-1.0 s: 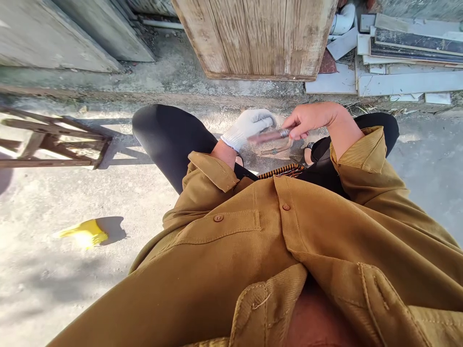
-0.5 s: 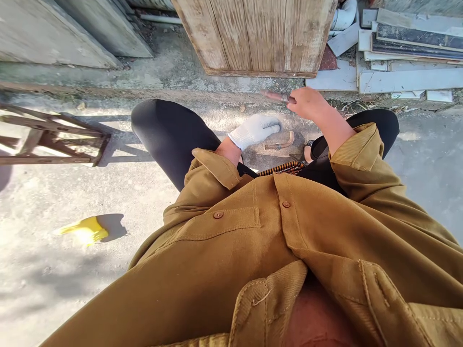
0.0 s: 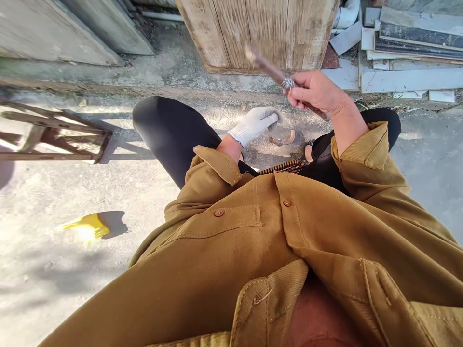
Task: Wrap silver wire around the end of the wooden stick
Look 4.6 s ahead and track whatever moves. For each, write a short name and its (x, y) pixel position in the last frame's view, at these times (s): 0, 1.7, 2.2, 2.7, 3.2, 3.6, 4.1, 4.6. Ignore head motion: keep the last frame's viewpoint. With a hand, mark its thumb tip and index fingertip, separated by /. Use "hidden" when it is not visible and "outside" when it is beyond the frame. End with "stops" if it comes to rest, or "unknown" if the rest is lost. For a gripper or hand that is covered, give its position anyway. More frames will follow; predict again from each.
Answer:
wooden stick wrapped with silver wire: (285, 81) (283, 100) (292, 74) (306, 61) (292, 78) (291, 80) (280, 107) (281, 104)
right hand: (279, 94)/(286, 97) (285, 114)/(293, 117) (292, 84)/(297, 90) (301, 63)/(300, 72) (282, 98)/(289, 90) (279, 97)/(287, 91) (282, 120)/(289, 116) (271, 116)/(280, 113)

